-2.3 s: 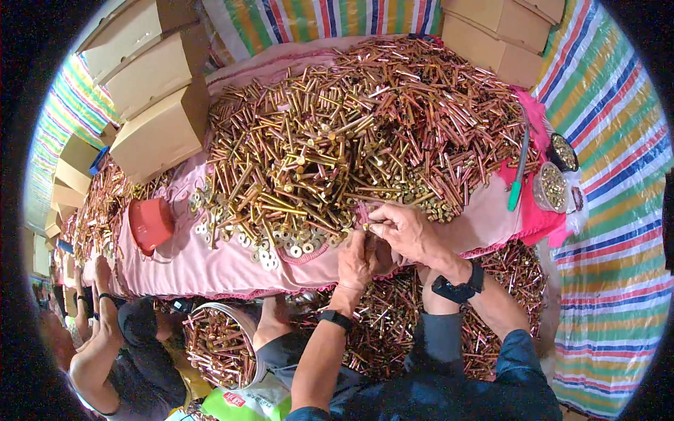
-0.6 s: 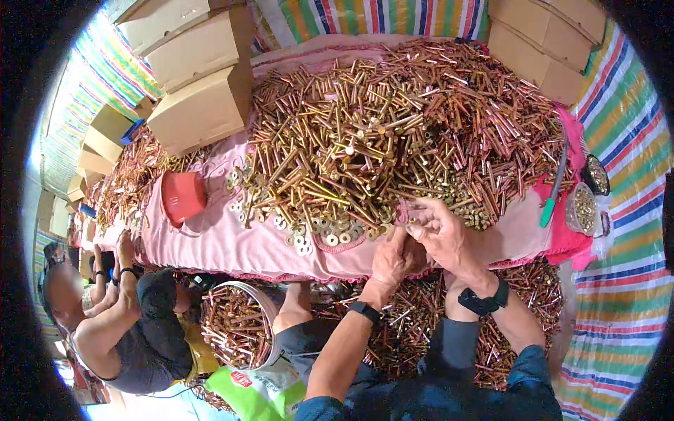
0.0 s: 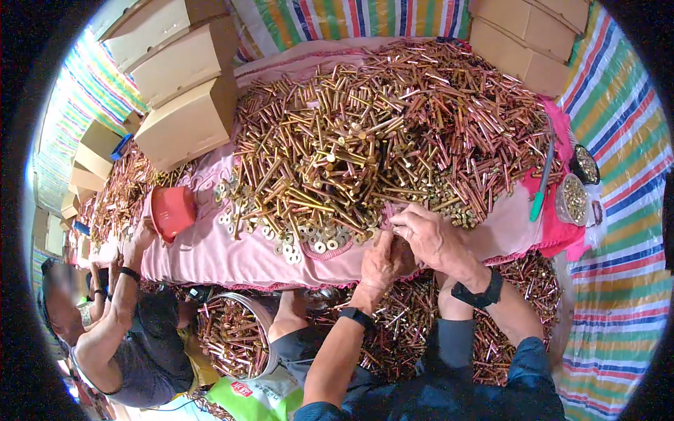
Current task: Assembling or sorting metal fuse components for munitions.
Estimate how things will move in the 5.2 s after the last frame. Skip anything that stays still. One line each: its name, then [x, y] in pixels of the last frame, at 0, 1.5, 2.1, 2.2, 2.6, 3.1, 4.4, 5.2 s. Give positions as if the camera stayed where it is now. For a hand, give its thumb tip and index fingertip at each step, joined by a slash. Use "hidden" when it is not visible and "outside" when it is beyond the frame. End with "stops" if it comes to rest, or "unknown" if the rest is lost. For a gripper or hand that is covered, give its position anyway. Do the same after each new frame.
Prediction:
metal bolt with copper-colored sleeve: [396, 242] [394, 242] [394, 242] [393, 243] [390, 248] [395, 246] [407, 258] [394, 246]
left hand: [400, 244]/[396, 234] [395, 244]/[393, 237] [397, 246]/[392, 239] [396, 245]/[391, 238] [395, 243]/[393, 235] [396, 245]/[396, 235] [402, 258]/[403, 241] [397, 250]/[392, 242]
right hand: [400, 230]/[398, 222] [399, 231]/[395, 224] [399, 234]/[393, 228] [397, 231]/[393, 226] [389, 228]/[402, 225] [391, 233]/[396, 225] [375, 230]/[379, 228] [401, 237]/[400, 228]

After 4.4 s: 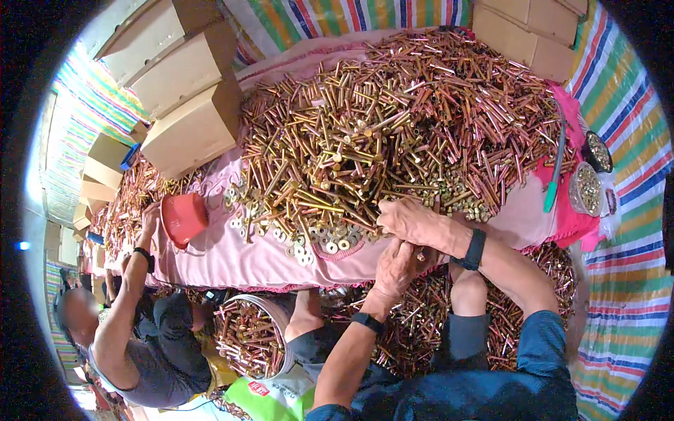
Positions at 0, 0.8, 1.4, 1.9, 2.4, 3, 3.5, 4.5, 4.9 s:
metal bolt with copper-colored sleeve: [419, 255] [406, 244] hidden hidden hidden hidden hidden hidden hidden
brass-colored bolt: hidden hidden hidden hidden hidden hidden [350, 232] [348, 242] [382, 229]
flat metal washer: hidden hidden hidden hidden hidden hidden hidden [387, 220] [403, 207]
left hand: [415, 256]/[415, 238] [409, 247]/[404, 240] [405, 248]/[394, 232] [367, 249]/[359, 232] [353, 241]/[370, 232] [414, 248]/[408, 240] [357, 221]/[347, 235] [362, 239]/[360, 241] [394, 233]/[392, 232]
right hand: [386, 228]/[391, 225] [412, 235]/[410, 227] [395, 238]/[390, 231] [378, 236]/[382, 219] [382, 238]/[390, 229] [398, 248]/[407, 238] [420, 235]/[424, 231] [384, 228]/[392, 229] [409, 210]/[411, 215]

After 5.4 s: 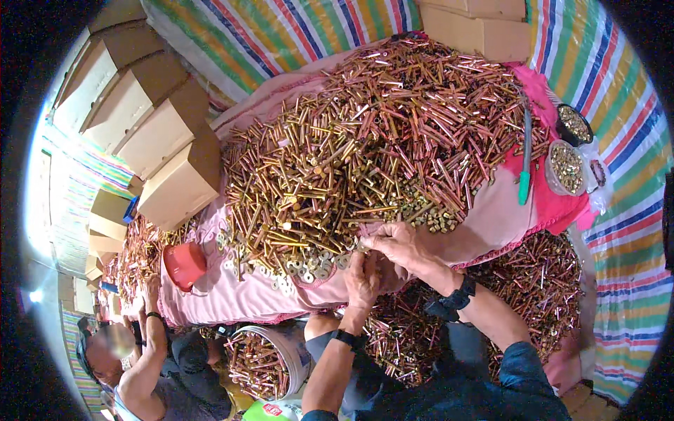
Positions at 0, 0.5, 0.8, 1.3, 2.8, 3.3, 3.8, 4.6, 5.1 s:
small hex nut: hidden hidden hidden hidden [395, 241] [386, 241] [372, 248] [363, 253] [366, 250]
right hand: [367, 240]/[370, 238] [388, 226]/[388, 224] [401, 222]/[400, 222] [431, 192]/[436, 193] [394, 246]/[389, 236] [393, 242]/[383, 236] [378, 248]/[372, 234] [370, 252]/[360, 244] [371, 250]/[366, 238]

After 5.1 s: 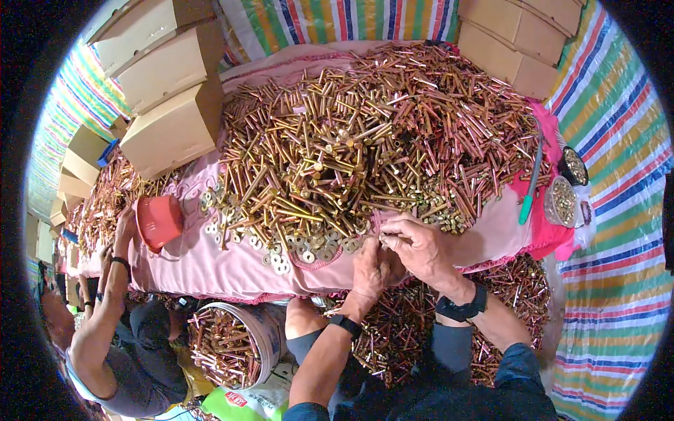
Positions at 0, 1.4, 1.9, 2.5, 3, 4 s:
left hand: [381, 256]/[381, 248] [383, 253]/[382, 244] [382, 254]/[382, 245] [380, 254]/[384, 248] [377, 256]/[380, 249] [351, 236]/[345, 238]
right hand: [387, 238]/[385, 225] [384, 246]/[384, 239] [380, 244]/[385, 235] [376, 250]/[382, 236] [376, 245]/[382, 236] [451, 316]/[451, 318]

